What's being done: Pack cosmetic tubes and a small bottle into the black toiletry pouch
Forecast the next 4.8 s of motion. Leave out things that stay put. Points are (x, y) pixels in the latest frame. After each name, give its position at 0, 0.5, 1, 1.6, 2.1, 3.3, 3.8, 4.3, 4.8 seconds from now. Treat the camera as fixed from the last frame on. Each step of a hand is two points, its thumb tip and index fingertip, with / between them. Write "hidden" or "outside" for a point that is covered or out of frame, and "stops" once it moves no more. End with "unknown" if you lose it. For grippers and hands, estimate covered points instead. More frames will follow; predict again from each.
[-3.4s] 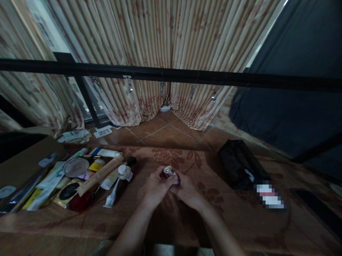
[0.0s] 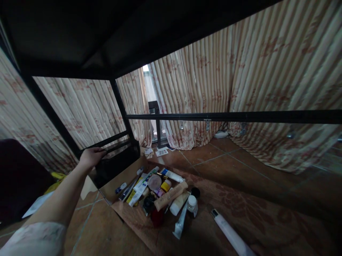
pale pink cosmetic tube with silver cap: hidden (233, 236) outside outside hidden outside outside outside hidden
black mesh toiletry pouch: (116, 159) (217, 177) (286, 239) (268, 232) (270, 233) (275, 246) (274, 246) (279, 248) (282, 251)
left hand: (107, 146)/(104, 152) (187, 172)/(184, 172) (265, 232)/(262, 220) (252, 229)/(251, 206) (250, 226)/(247, 210) (246, 232)/(248, 215) (240, 232)/(240, 203) (251, 227)/(247, 209) (266, 228)/(256, 212)

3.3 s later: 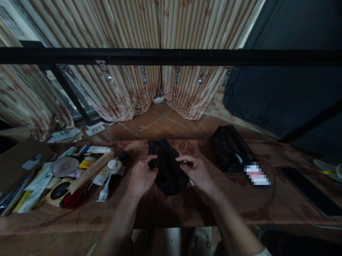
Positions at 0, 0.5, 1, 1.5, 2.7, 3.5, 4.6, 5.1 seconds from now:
left hand: (155, 169)/(158, 157) (151, 171)/(153, 151) (157, 164)/(157, 153) (163, 160)/(162, 153) (167, 162)/(166, 156) stops

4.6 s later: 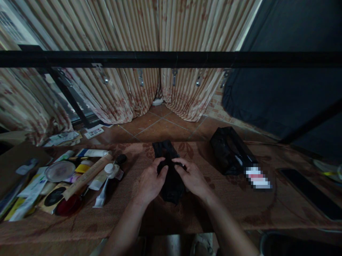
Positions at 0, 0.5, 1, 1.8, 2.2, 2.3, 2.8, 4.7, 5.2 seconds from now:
black mesh toiletry pouch: (169, 172) (169, 172) (167, 170) (168, 160) stops
left hand: (165, 166)/(165, 159) (165, 166)/(165, 159) (151, 169)/(149, 150) (152, 164)/(154, 160) (152, 172)/(155, 161) (149, 174)/(154, 162) (145, 174)/(150, 161) (158, 164)/(156, 160) unknown
right hand: (176, 165)/(170, 161) (176, 166)/(170, 161) (186, 167)/(177, 161) (185, 165)/(180, 153) (184, 170)/(180, 169) (184, 170)/(180, 170) (186, 168)/(181, 164) (179, 161)/(178, 161) (180, 160)/(178, 160)

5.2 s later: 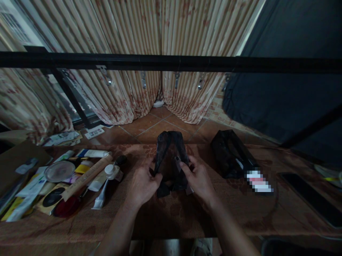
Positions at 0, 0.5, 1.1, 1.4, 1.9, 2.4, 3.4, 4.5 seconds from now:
black mesh toiletry pouch: (171, 163) (171, 162) (165, 164) (165, 164) (164, 175) (161, 175) (159, 175) (159, 179)
right hand: (181, 162)/(179, 162) (182, 161)/(179, 162) (182, 161)/(184, 152) (183, 160)/(184, 153) (183, 160)/(182, 154) (182, 160)/(181, 155) (182, 161)/(180, 156) (174, 182)/(166, 185)

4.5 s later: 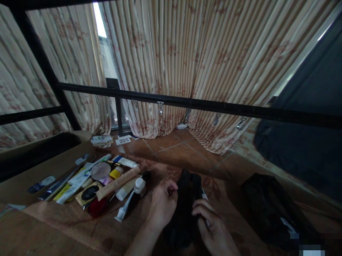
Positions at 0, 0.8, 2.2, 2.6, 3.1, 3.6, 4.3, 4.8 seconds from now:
black mesh toiletry pouch: (186, 208) (188, 207) (191, 208) stops
left hand: (172, 193)/(178, 190) (171, 198)/(179, 194) (182, 195)/(185, 192) (184, 195)/(187, 192) (186, 193)/(187, 191) (185, 187)/(184, 194) (181, 191)/(179, 195) (179, 192)/(180, 192)
right hand: (201, 219)/(193, 219) (205, 217)/(198, 219) (221, 210)/(209, 202) (211, 201)/(204, 196) (210, 203)/(202, 196) (212, 204)/(203, 198) (211, 202)/(204, 198) (215, 205)/(207, 200)

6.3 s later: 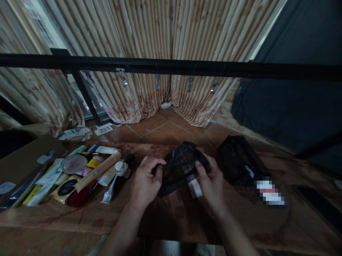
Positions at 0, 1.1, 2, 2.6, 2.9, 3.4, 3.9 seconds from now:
black mesh toiletry pouch: (179, 169) (179, 163) (179, 162) (192, 173) (186, 180) (171, 172) (172, 178)
left hand: (158, 166)/(166, 164) (166, 167)/(171, 160) (166, 167)/(169, 158) (172, 176)/(175, 169) (171, 175)/(176, 169) (161, 166)/(162, 162) (156, 169)/(161, 158)
right hand: (197, 162)/(198, 154) (192, 171)/(187, 160) (195, 167)/(190, 157) (215, 156)/(213, 155) (199, 158)/(200, 153) (179, 175)/(181, 159) (181, 177)/(181, 162)

